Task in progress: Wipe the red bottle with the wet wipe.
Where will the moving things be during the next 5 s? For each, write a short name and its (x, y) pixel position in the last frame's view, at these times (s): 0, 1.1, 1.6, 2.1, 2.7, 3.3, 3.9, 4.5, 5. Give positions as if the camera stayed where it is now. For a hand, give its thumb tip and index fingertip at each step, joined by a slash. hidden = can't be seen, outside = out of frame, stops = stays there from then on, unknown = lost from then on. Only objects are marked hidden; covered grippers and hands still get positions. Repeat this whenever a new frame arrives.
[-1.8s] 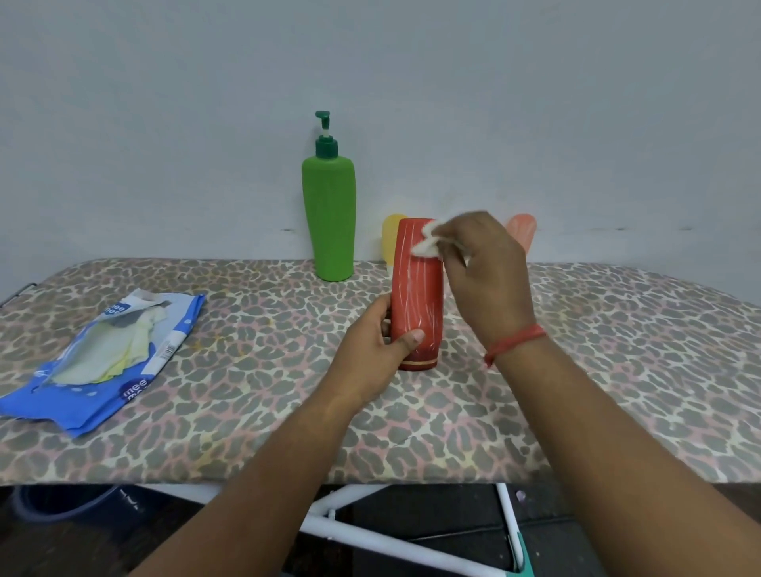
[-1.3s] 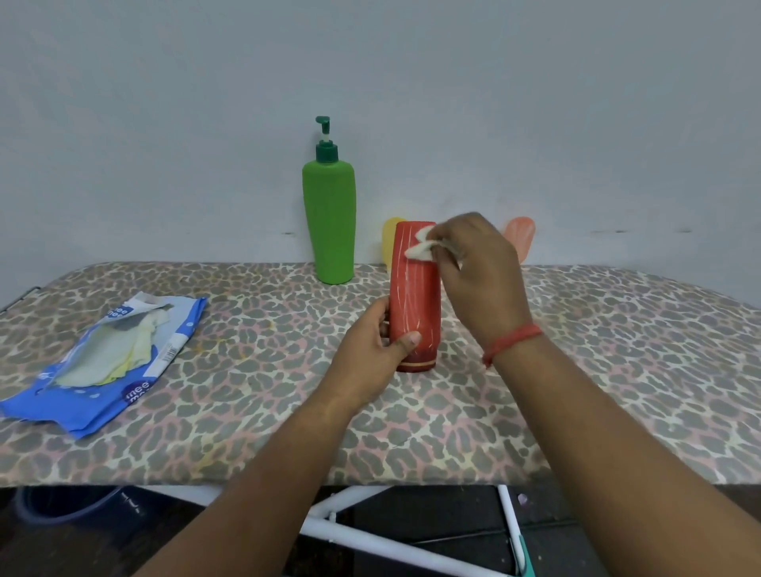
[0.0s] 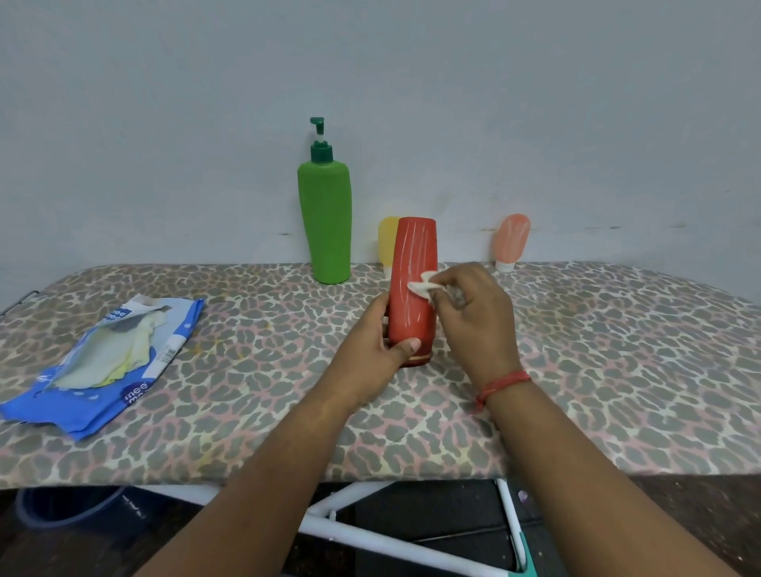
white wet wipe: (426, 287) (403, 260) (394, 285) (396, 315) (409, 302) (405, 290) (415, 328) (447, 248) (436, 317)
left hand: (417, 340)/(403, 289) (417, 337)/(406, 291) (420, 339)/(408, 297) (423, 339)/(414, 296) (430, 341)/(412, 292) (429, 341)/(407, 289) (423, 343)/(408, 292) (421, 342)/(406, 289) (407, 334)/(389, 278)
right hand: (435, 289)/(432, 285) (416, 265)/(406, 264) (410, 297)/(399, 289) (403, 323)/(395, 321) (420, 305)/(419, 305) (419, 284)/(415, 282) (428, 326)/(426, 330) (452, 243)/(453, 245) (435, 314)/(441, 310)

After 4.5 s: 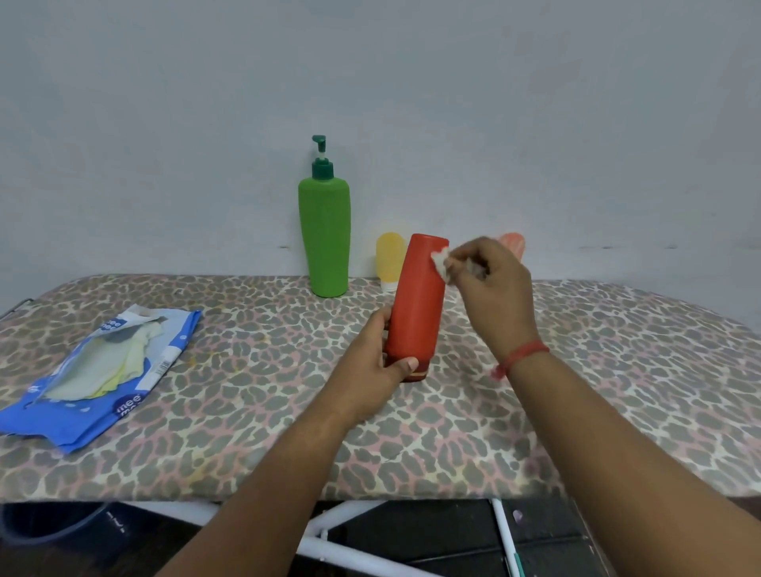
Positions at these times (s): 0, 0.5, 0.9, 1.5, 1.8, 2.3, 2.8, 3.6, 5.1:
red bottle: (417, 307) (411, 301) (391, 311) (391, 311) (386, 312) (377, 308) (372, 306) (395, 319) (395, 316)
white wet wipe: (444, 264) (432, 332) (424, 324) (389, 302) (385, 296) (377, 331) (379, 364) (379, 252) (386, 282)
left hand: (417, 356)/(403, 304) (403, 349)/(387, 292) (417, 329)/(388, 283) (419, 329)/(383, 283) (418, 332)/(380, 281) (349, 297)/(379, 282) (364, 297)/(384, 297) (386, 321)/(392, 296) (387, 319)/(391, 292)
right hand: (449, 259)/(450, 262) (431, 329)/(437, 326) (414, 326)/(409, 316) (395, 300)/(399, 299) (392, 295)/(392, 292) (382, 335)/(382, 335) (382, 359)/(384, 360) (396, 255)/(387, 250) (400, 291)/(397, 293)

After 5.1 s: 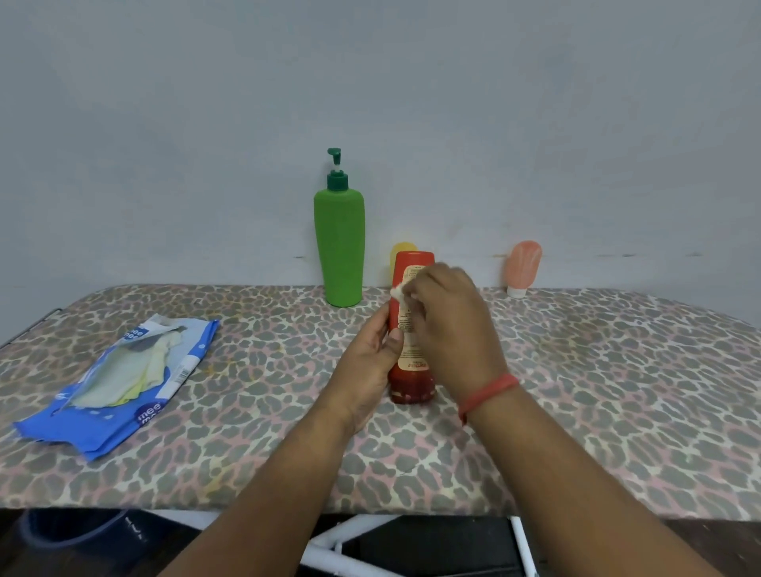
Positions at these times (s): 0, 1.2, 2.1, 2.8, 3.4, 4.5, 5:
red bottle: (410, 327) (406, 324) (403, 325) (392, 321) (390, 318) (404, 321) (392, 331)
white wet wipe: (401, 293) (425, 373) (425, 314) (409, 383) (389, 393) (432, 350) (403, 317)
left hand: (401, 330)/(405, 302) (390, 329)/(401, 304) (398, 333)/(398, 304) (391, 330)/(390, 306) (391, 329)/(387, 304) (397, 337)/(394, 299) (402, 316)/(394, 296)
right hand: (415, 302)/(412, 304) (430, 371)/(427, 371) (425, 317)/(429, 312) (411, 381)/(411, 379) (396, 391)/(394, 389) (433, 342)/(438, 342) (404, 314)/(408, 315)

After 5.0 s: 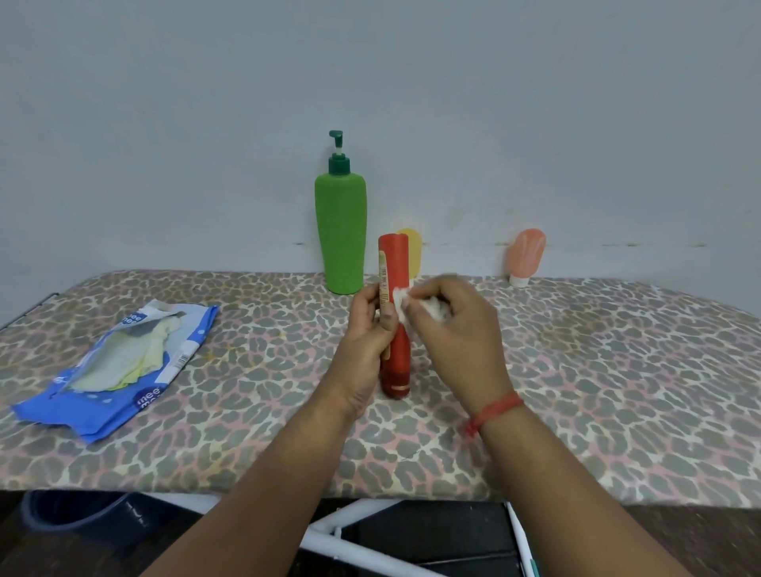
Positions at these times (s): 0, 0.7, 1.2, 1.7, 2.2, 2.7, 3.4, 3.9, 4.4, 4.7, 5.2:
white wet wipe: (405, 302) (396, 256) (392, 335) (406, 387) (408, 389) (394, 254) (375, 286) (386, 363) (412, 393) (382, 402) (416, 383)
left hand: (404, 301)/(396, 282) (402, 304)/(391, 283) (387, 306)/(386, 290) (391, 301)/(383, 285) (388, 303)/(387, 286) (383, 310)/(401, 288) (361, 291)/(393, 287) (358, 290)/(390, 300) (356, 290)/(382, 296) stops
right hand: (406, 299)/(411, 300) (400, 256)/(404, 259) (397, 337)/(399, 338) (408, 373)/(407, 375) (408, 374)/(403, 374) (404, 249)/(400, 251) (386, 286)/(389, 296) (399, 368)/(401, 374) (425, 392)/(422, 394) (394, 401)/(396, 406) (424, 378)/(421, 383)

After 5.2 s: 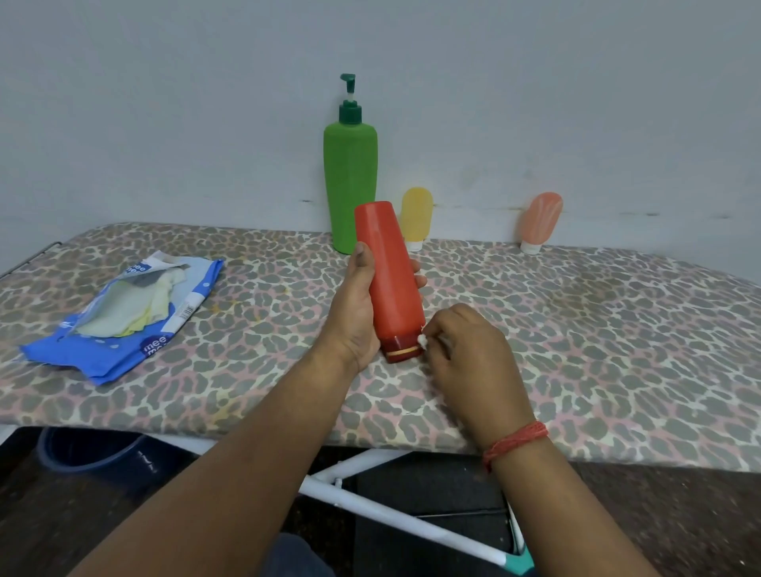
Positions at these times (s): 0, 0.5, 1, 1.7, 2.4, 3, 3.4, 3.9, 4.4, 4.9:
red bottle: (391, 281) (404, 285) (423, 285) (418, 262) (421, 269) (426, 271) (385, 265) (396, 295) (380, 286) (394, 285)
white wet wipe: (423, 341) (435, 240) (430, 208) (479, 231) (452, 265) (458, 242) (448, 275) (434, 302) (392, 305) (416, 292)
left hand: (364, 243)/(391, 254) (383, 243)/(408, 245) (441, 274)/(429, 232) (431, 271)/(420, 230) (432, 276)/(423, 231) (441, 278)/(433, 234) (377, 245)/(370, 224) (393, 276)/(391, 252) (369, 265)/(371, 250) (389, 271)/(383, 254)
right hand: (431, 336)/(428, 341) (438, 237)/(434, 231) (456, 196)/(428, 199) (500, 232)/(477, 231) (463, 261)/(459, 256) (464, 234)/(456, 235) (458, 274)/(450, 267) (438, 293)/(435, 280) (407, 308)/(404, 299) (426, 293)/(423, 288)

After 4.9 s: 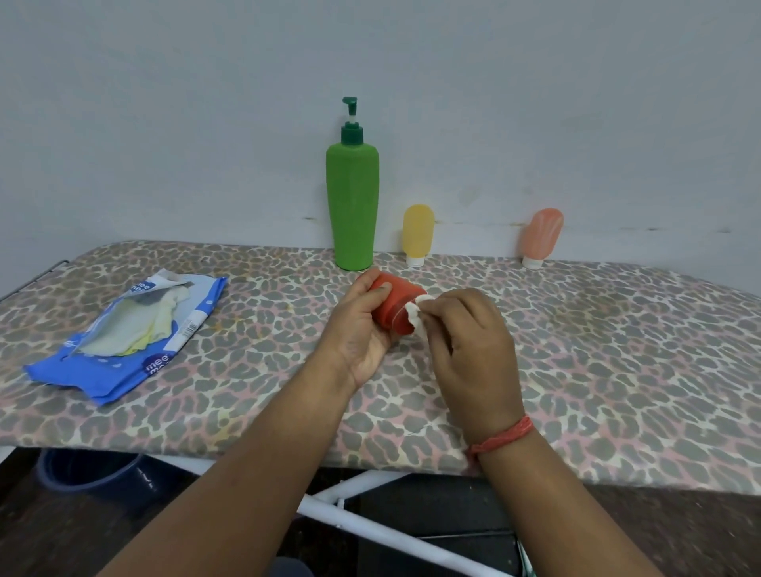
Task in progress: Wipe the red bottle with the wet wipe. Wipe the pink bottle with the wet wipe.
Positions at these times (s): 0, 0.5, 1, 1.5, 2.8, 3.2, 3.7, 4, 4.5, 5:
red bottle: (396, 302) (394, 303) (382, 299) (378, 285) (466, 216) (477, 216) stops
white wet wipe: (417, 310) (420, 312) (404, 324) (433, 305) (495, 317) (492, 316) (491, 316) (495, 316) (620, 315) (614, 323)
left hand: (390, 289)/(384, 271) (389, 288)/(383, 270) (376, 291)/(376, 259) (387, 279)/(363, 248) (470, 230)/(455, 198) (478, 228)/(465, 200) (480, 245)/(462, 226) (473, 257)/(449, 247) (545, 257)/(521, 239) (548, 258)/(525, 240)
right hand: (427, 311)/(424, 306) (427, 316)/(427, 316) (419, 322)/(408, 316) (443, 310)/(439, 300) (496, 305)/(498, 302) (494, 304)/(496, 301) (491, 303)/(494, 299) (497, 303)/(501, 296) (631, 304)/(637, 296) (620, 310)/(629, 303)

